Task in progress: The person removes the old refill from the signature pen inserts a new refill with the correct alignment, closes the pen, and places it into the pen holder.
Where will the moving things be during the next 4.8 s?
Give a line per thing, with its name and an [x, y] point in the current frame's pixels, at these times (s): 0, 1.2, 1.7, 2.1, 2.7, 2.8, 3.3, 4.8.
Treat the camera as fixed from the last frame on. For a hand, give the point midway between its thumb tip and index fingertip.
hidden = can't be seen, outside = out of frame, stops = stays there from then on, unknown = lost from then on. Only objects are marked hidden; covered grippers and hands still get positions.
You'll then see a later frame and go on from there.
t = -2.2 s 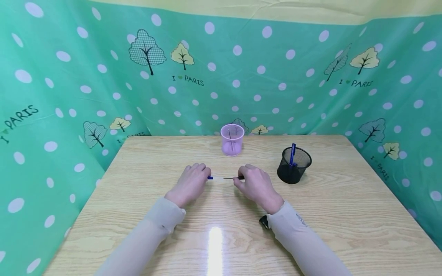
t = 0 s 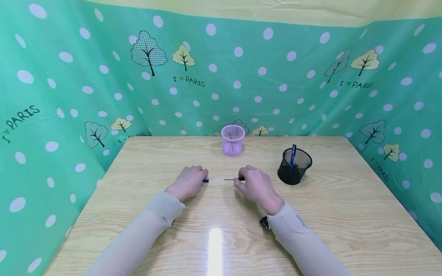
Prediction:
blue pen barrel: [204, 181] [189, 182] stops
left hand: [200, 182] [216, 181] [220, 182] stops

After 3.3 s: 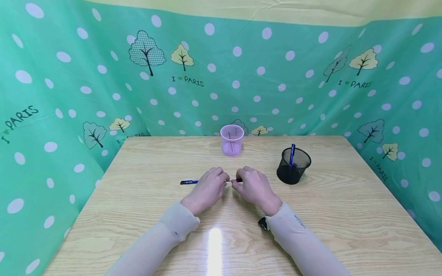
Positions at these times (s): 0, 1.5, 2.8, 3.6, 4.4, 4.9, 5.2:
thin pen refill: [230, 181] [229, 181] [227, 181] [225, 181] [223, 180] [219, 179] [215, 178]
left hand: [224, 183] [221, 183] [216, 182] [214, 182] [210, 182] [206, 181] [205, 180]

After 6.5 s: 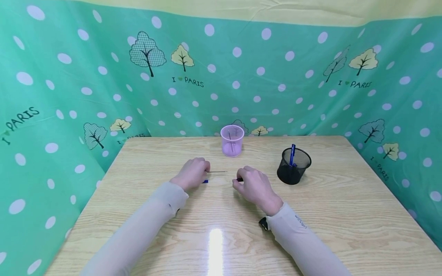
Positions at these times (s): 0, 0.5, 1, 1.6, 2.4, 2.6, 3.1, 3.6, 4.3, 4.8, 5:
left hand: [203, 173] [204, 175] [204, 176] [203, 175] [205, 170] [207, 166] [216, 156] [222, 148] [234, 140] [239, 139] [239, 138]

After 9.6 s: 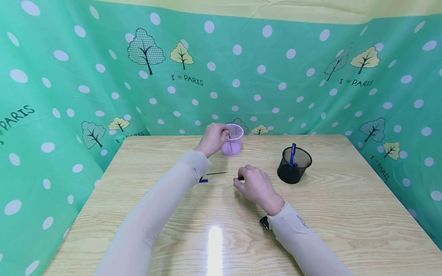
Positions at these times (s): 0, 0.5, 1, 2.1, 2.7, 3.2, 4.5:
thin pen refill: [230, 142] [229, 136] [225, 131] [222, 145] [218, 155] [216, 161] [216, 157]
left hand: [226, 131] [225, 126] [221, 123] [218, 136] [218, 138] [218, 146] [215, 156]

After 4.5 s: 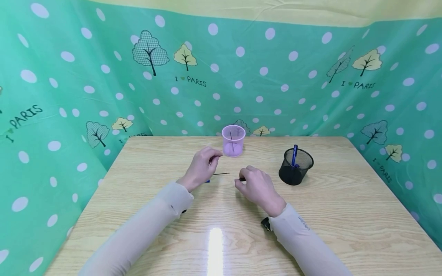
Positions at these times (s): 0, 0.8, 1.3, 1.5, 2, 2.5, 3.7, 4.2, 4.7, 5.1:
thin pen refill: [218, 157] [222, 166] [222, 171] [222, 173] [224, 175] [225, 176] [226, 176] [228, 177] stops
left hand: [217, 156] [220, 167] [219, 171] [219, 173] [219, 176] [220, 177] [222, 177] stops

